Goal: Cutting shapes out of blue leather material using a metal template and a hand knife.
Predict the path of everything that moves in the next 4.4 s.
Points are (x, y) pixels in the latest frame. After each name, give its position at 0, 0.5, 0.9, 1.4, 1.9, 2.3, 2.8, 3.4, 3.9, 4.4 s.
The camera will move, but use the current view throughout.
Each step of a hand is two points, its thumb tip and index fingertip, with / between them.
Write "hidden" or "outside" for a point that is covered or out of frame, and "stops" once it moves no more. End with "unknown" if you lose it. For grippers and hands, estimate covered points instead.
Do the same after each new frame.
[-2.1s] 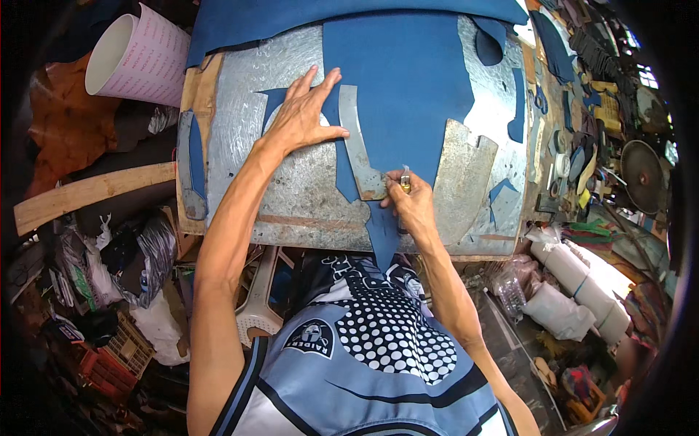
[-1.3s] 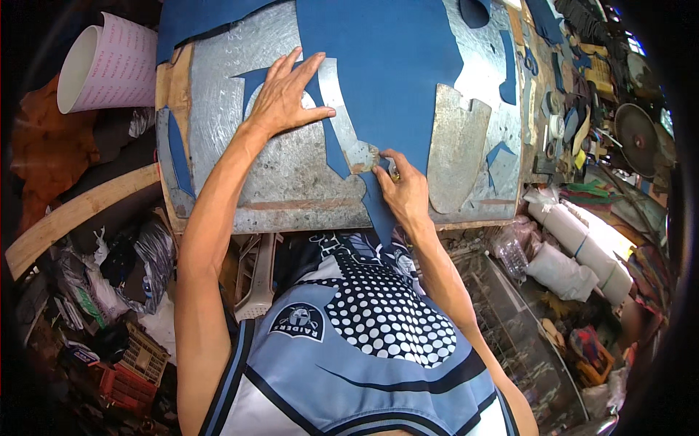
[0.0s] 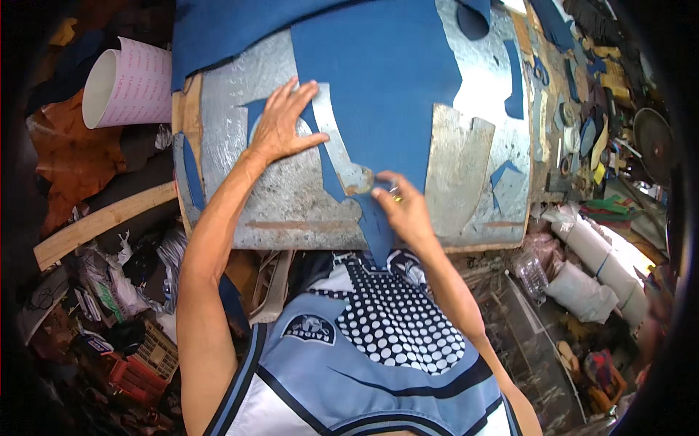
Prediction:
hand knife with brass collar: (395, 194) (385, 231) (330, 120) (325, 104) (324, 102) (323, 108) (336, 137) (354, 193) (359, 206) (356, 85)
left hand: (326, 138)/(317, 85) (327, 137)/(319, 104) (390, 95)/(352, 85) (394, 117)/(361, 90) (389, 124)/(364, 92) (387, 123)/(369, 91) (339, 108)/(343, 105) (327, 147)/(337, 120) (345, 157)/(334, 118) (343, 155)/(336, 110)
right hand: (380, 190)/(383, 178) (385, 237)/(384, 220) (328, 125)/(330, 108) (320, 104)/(327, 97) (317, 106)/(327, 97) (319, 111)/(327, 98) (333, 140)/(338, 127) (358, 199)/(356, 182) (365, 215)/(363, 198) (358, 92)/(356, 78)

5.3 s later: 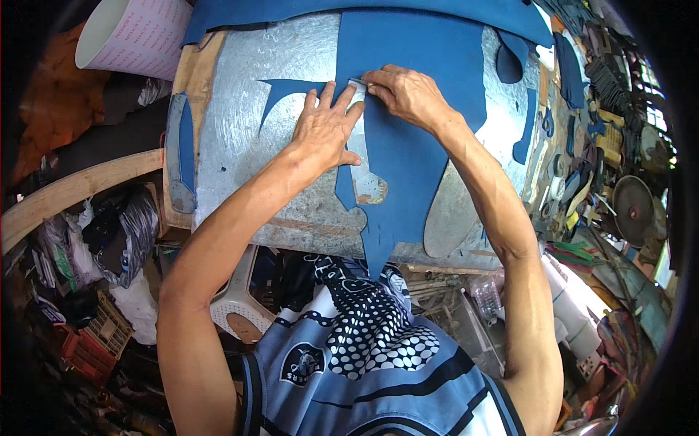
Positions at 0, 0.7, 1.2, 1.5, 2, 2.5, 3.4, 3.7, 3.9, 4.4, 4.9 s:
hand knife with brass collar: (368, 85) (372, 86) (377, 87) (377, 88) (388, 91) (382, 97) (368, 109) (370, 148) (375, 174) (376, 189) (376, 190)
right hand: (375, 87)/(369, 76) (378, 89)/(372, 79) (384, 91)/(378, 80) (387, 92)/(381, 81) (394, 94)/(387, 81) (382, 105)/(384, 88) (368, 113)/(375, 102) (371, 154)/(376, 142) (375, 180)/(379, 166) (377, 195)/(381, 182) (380, 198)/(381, 184)

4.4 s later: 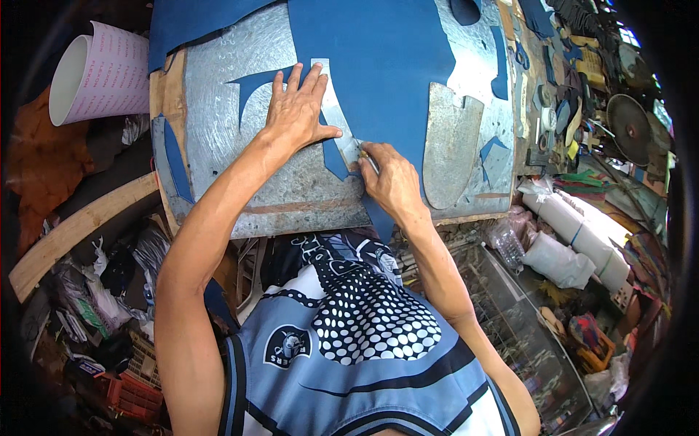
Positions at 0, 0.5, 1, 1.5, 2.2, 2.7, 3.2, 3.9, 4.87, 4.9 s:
hand knife with brass collar: (364, 155) (365, 155) (383, 153) (385, 158) (383, 168) (380, 178) (386, 190) (367, 168) (382, 156) (383, 155)
right hand: (366, 160)/(367, 147) (370, 162)/(368, 149) (391, 160)/(384, 146) (390, 166)/(386, 152) (384, 175)/(386, 160) (378, 181)/(384, 167) (385, 193)/(387, 177) (379, 171)/(367, 163) (392, 158)/(377, 152) (392, 158)/(378, 152)

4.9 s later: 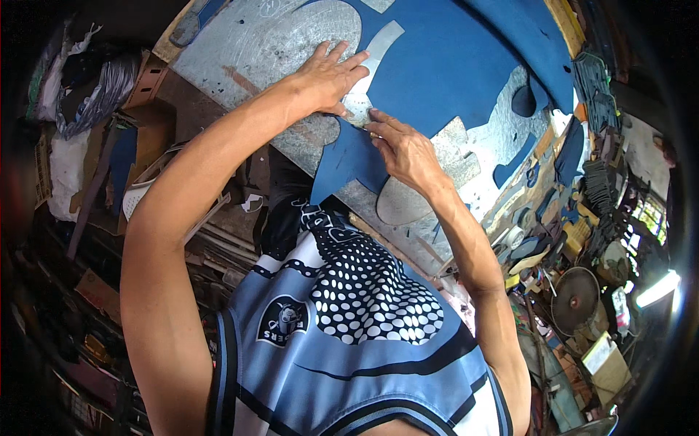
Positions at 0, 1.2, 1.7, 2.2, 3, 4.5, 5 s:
hand knife with brass collar: (374, 133) (394, 123) (363, 117) (387, 138) (403, 148) (489, 196) (394, 31)
narrow curved metal template: (369, 70) (369, 70) (369, 70) (400, 89) (414, 115) (442, 109) (442, 109)
curved blue leather cutout: hidden hidden hidden hidden (364, 101) (514, 161) (515, 159)
forked blue leather scrap: hidden hidden (366, 11) (366, 13) (370, 18) (370, 18) (370, 29)
left hand: (337, 112)/(363, 70) (336, 115)/(354, 77) (322, 79)/(323, 66) (349, 91)/(359, 87) (354, 106)/(364, 77) (321, 104)/(331, 83) (377, 13)/(383, 3)
right hand: (379, 142)/(372, 127) (397, 132)/(388, 117) (340, 123)/(372, 111) (365, 131)/(378, 137) (388, 134)/(393, 140) (511, 175)/(501, 179) (394, 37)/(399, 25)

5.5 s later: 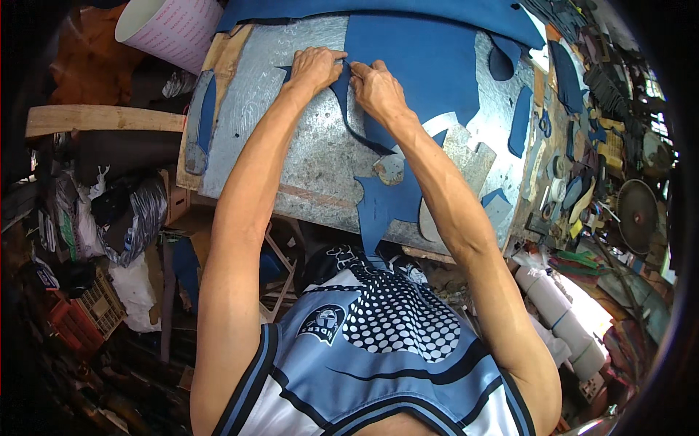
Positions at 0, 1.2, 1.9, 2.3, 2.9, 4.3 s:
hand knife with brass collar: (354, 73) (433, 305) (452, 231) (472, 231) (528, 303) (502, 176)
narrow curved metal template: (433, 128) (415, 143) (334, 93) (316, 87) (316, 87) (275, 87)
large U-shaped metal template: (460, 177) (460, 177) (455, 185) (455, 190) (554, 242) (492, 120)
forked blue leather scrap: (340, 87) (429, 259) hidden hidden hidden hidden
left hand: (339, 66)/(342, 55) (398, 198)/(395, 165) (286, 95)/(282, 92) (296, 93)/(287, 76) (451, 198)/(455, 158) (252, 103)/(245, 85)
right hand: (358, 78)/(356, 67) (444, 290)/(448, 284) (439, 219)/(475, 218) (461, 225)/(478, 222) (535, 288)/(543, 278) (506, 154)/(509, 142)

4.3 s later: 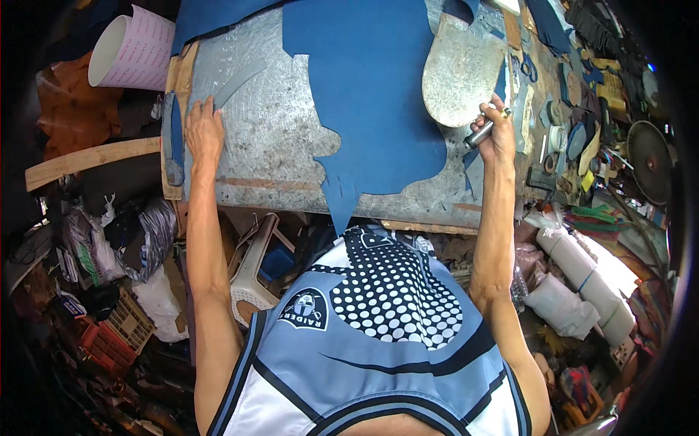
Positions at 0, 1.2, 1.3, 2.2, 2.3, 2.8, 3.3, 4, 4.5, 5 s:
hand knife with brass collar: (486, 129) (489, 177) (493, 178) (462, 179) (424, 161) (400, 149) (392, 181) (391, 185) (393, 187) (406, 204)
narrow curved metal template: (226, 92) (276, 90) (239, 87) (220, 108) stops
large U-shaped metal template: (463, 71) (449, 68) stops
small kite-shaped metal template: (475, 174) (475, 174) (489, 165) (421, 172) (381, 166) (364, 158) (365, 158) (365, 156) (365, 157) (371, 157)
left hand: (217, 110)/(207, 95) (255, 115)/(254, 99) (228, 113)/(223, 98) (345, 166)/(345, 140) (356, 158)/(359, 132) (342, 163)/(338, 134) (347, 178)/(343, 146) (343, 173)/(342, 145) (345, 171)/(345, 142) (349, 172)/(355, 165)
right hand: (484, 104)/(488, 91) (472, 166)/(493, 167) (474, 168)/(503, 172) (444, 172)/(448, 156) (407, 162)/(410, 150) (382, 155)/(387, 151) (381, 182)/(392, 159) (383, 189)/(388, 164) (383, 189)/(388, 163) (399, 211)/(408, 193)

